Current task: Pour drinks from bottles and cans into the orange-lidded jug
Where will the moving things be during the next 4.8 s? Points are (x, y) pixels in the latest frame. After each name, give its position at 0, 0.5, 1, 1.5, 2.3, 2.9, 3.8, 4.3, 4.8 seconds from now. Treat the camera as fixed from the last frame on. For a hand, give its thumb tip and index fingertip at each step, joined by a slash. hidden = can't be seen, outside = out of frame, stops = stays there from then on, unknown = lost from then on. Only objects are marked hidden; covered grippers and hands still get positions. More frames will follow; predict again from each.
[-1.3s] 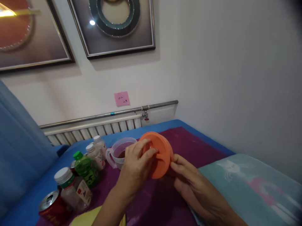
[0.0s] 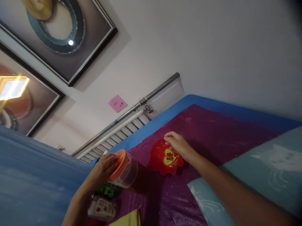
left hand: (118, 162)/(121, 160) (118, 164)/(120, 161) (119, 165)/(121, 162) (119, 165)/(121, 162) (122, 159)/(126, 161) (121, 158)/(125, 164) (110, 160)/(112, 156) (108, 170)/(113, 164) (116, 173)/(114, 169)
right hand: (165, 138)/(165, 138) (165, 139)/(164, 139) (165, 140)/(164, 140) (164, 142)/(162, 142) (155, 163)/(150, 164) (145, 172)/(128, 162) (149, 171)/(130, 161) (148, 177)/(140, 162) (148, 180)/(139, 162)

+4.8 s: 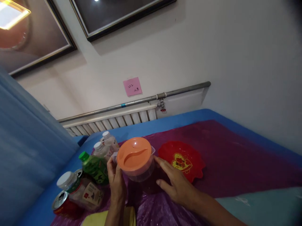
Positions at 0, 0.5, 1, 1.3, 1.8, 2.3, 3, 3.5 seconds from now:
clear bottle with green neck band: (86, 194) (86, 194) (86, 194) (86, 194) (93, 193) outside (187, 211) (206, 167)
white bottle cap: (65, 180) (65, 180) (65, 180) (65, 180) (68, 178) outside (128, 211) (154, 219)
left hand: (119, 160)/(115, 154) (93, 163)/(99, 156) (74, 167)/(95, 184) (72, 170)/(91, 186) (76, 177)/(69, 167) outside/(67, 201) outside/(134, 197) (140, 202)/(135, 189)
right hand: (159, 181)/(151, 157) (202, 141)/(188, 138) (238, 139)/(204, 151) (220, 139)/(203, 157) (207, 168)/(194, 170) outside/(140, 209) outside/(178, 199) (194, 180)/(201, 145)

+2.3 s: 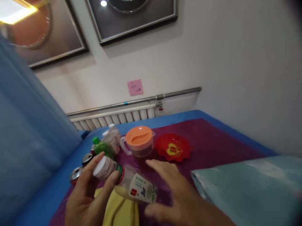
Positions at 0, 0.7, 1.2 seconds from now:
clear bottle with green neck band: (134, 185) (177, 179) (191, 146)
white bottle cap: (101, 167) (138, 168) (154, 182)
left hand: (115, 172)/(101, 155) (147, 172)/(141, 161) (144, 171)/(139, 164)
right hand: (149, 206)/(147, 162) (180, 188)/(172, 159) (181, 144)/(188, 126)

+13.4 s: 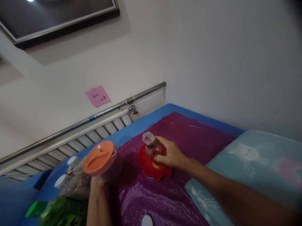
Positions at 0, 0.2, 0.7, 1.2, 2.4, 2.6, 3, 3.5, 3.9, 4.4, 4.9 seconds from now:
clear bottle with green neck band: (155, 151) (156, 149) (156, 145) (157, 146) (158, 149) (159, 144) (174, 125) (173, 127) (167, 128) stops
white bottle cap: (147, 221) (147, 221) (147, 221) outside (150, 141) (149, 131) (169, 112) (169, 113) (165, 111) stops
right hand: (158, 156)/(149, 140) (158, 154)/(151, 138) (158, 152)/(151, 135) (158, 151)/(152, 135) (161, 156)/(150, 140) (162, 150)/(154, 133) (172, 130)/(171, 116) (170, 129)/(171, 117) (178, 127)/(176, 122) (177, 142)/(173, 142) (167, 136)/(168, 133)

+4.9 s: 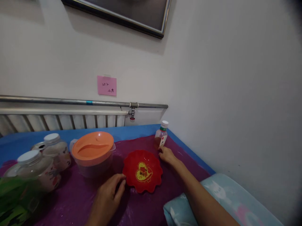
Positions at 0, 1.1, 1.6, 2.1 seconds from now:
green plastic bottle: (18, 201) (18, 201) (6, 210) hidden
left hand: (124, 181)/(128, 179) (114, 168)/(117, 163) outside unknown
right hand: (156, 152)/(157, 149) (157, 150)/(157, 147) (158, 151)/(159, 147) (149, 180)/(141, 164)

